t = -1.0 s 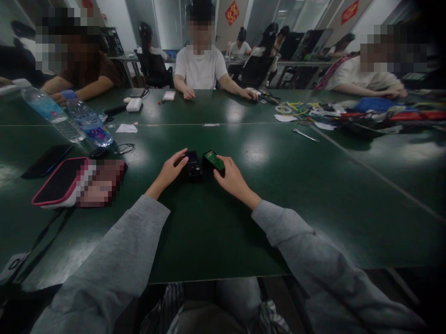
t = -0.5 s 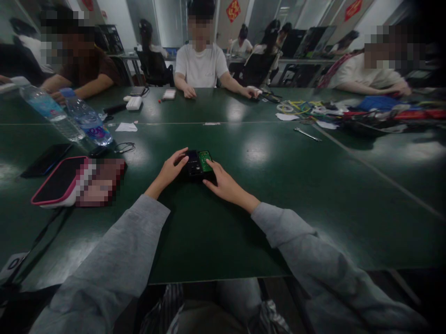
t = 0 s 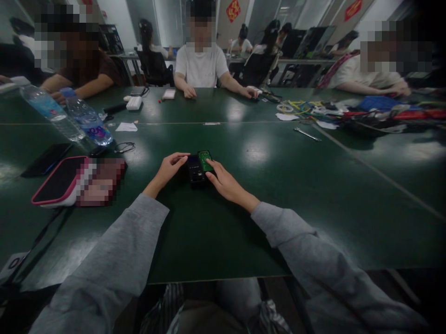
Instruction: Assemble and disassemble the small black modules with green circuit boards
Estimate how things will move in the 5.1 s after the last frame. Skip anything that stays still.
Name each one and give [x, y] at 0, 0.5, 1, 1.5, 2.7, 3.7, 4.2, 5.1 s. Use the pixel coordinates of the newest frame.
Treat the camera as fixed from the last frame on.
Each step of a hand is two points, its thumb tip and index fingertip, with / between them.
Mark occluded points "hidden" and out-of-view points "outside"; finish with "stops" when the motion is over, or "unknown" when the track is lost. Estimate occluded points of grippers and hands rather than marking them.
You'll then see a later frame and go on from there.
black module casing: [206, 164] [206, 163] [204, 158] [207, 155] [200, 163] [197, 164] [196, 163] [213, 152]
black module casing: [195, 171] [198, 187] stops
left hand: [188, 158]/[190, 156] [194, 164]/[183, 174] [192, 161]/[192, 165] [190, 160]/[187, 151] [189, 163]/[188, 153] [188, 156]/[186, 158] [185, 153]/[184, 155] [185, 155]/[184, 152]
right hand: [207, 173]/[205, 159] [206, 176]/[206, 158] [200, 167]/[204, 154] [214, 152]/[211, 153] [208, 159]/[208, 159] [202, 160]/[200, 158] [202, 159]/[201, 159] [219, 151]/[222, 151]

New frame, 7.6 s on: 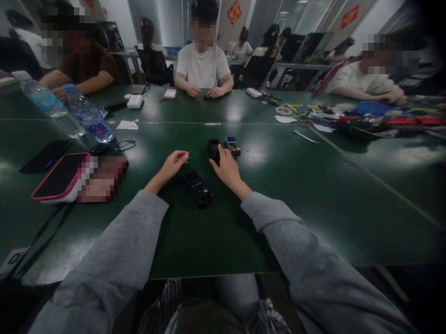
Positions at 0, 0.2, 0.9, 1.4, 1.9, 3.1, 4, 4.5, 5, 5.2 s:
black module casing: [198, 188] [198, 188] [198, 188] [198, 188] [197, 188] [194, 152] [193, 148] [181, 133] [175, 148] [175, 147]
left hand: [187, 156]/[188, 154] [187, 155]/[188, 154] [188, 156]/[189, 155] [188, 156]/[189, 155] [187, 155]/[188, 155] [180, 152]/[180, 149] [204, 166]/[203, 150] [192, 153]/[192, 135] [182, 161]/[183, 146] [189, 161]/[194, 151]
right hand: [213, 159]/[219, 145] [212, 159]/[217, 146] [216, 157]/[213, 152] [213, 156]/[210, 149] [189, 194]/[188, 177] [189, 162]/[193, 147] [234, 159]/[232, 157] [237, 157]/[234, 156] [235, 158]/[233, 157] [233, 159]/[231, 157]

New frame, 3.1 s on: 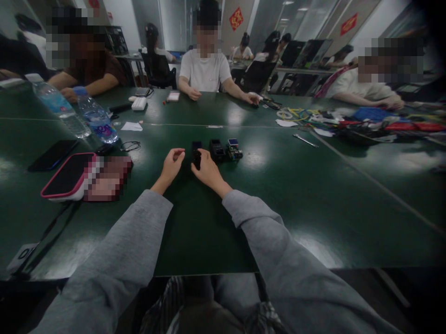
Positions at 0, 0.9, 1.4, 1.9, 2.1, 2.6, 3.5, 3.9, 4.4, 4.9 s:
black module casing: [197, 154] [197, 150] [186, 135] [179, 149] stops
left hand: [184, 154]/[184, 151] [207, 167]/[207, 152] [196, 155]/[197, 137] [186, 162]/[187, 147] [193, 162]/[198, 153] [197, 164]/[202, 152] [177, 159]/[182, 148] [176, 160]/[181, 149] [178, 159]/[182, 149] [187, 161]/[196, 155]
right hand: [192, 164]/[197, 149] [237, 161]/[235, 160] [240, 159]/[237, 158] [238, 160]/[236, 159] [236, 161]/[234, 159] [234, 163]/[232, 160] [218, 166]/[217, 150] [217, 166]/[216, 149] [237, 159]/[236, 150] [234, 160]/[234, 148]

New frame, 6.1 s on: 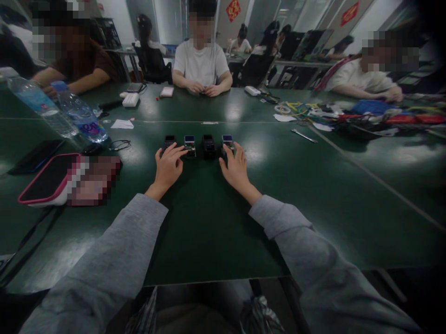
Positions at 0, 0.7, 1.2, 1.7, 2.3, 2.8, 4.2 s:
left hand: [179, 160]/[189, 152] [171, 156]/[178, 148] [168, 155]/[173, 146] [169, 151]/[169, 144] [169, 151]/[171, 146] [165, 149]/[167, 142] [166, 160]/[167, 154]
right hand: [221, 160]/[222, 145] [226, 159]/[224, 147] [228, 159]/[227, 147] [226, 161]/[225, 147] [226, 161]/[225, 147] [225, 160]/[225, 146] [230, 158]/[224, 156]

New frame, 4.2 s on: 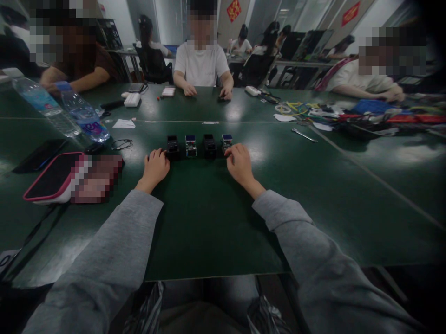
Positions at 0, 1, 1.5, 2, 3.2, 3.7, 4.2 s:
black module casing: [210, 146] [210, 146] [210, 146] [210, 146] [220, 178] [284, 186] [358, 195]
green circuit board with screen: [227, 144] [233, 155] [343, 200] [381, 209] [381, 209] [381, 209] hidden
right hand: [231, 157]/[225, 155] [233, 161]/[233, 147] [346, 211]/[349, 191] [368, 177]/[378, 156] [224, 188]/[220, 171] unknown

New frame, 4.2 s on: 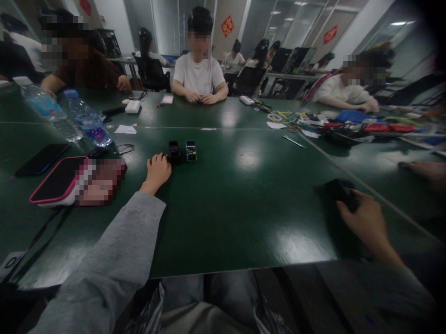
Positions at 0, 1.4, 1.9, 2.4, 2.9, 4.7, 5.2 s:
green circuit board with screen: [191, 151] [197, 156] [206, 163] [355, 198] [350, 195] stops
left hand: [168, 162]/[168, 156] [168, 163]/[167, 157] [168, 163]/[168, 157] [168, 163]/[168, 157] [168, 162]/[168, 154] [176, 165]/[184, 161] [176, 165]/[184, 161]
right hand: [337, 203]/[347, 186] [199, 166]/[199, 157] [207, 176]/[204, 173] [351, 205]/[354, 189] [309, 175]/[312, 160] unknown

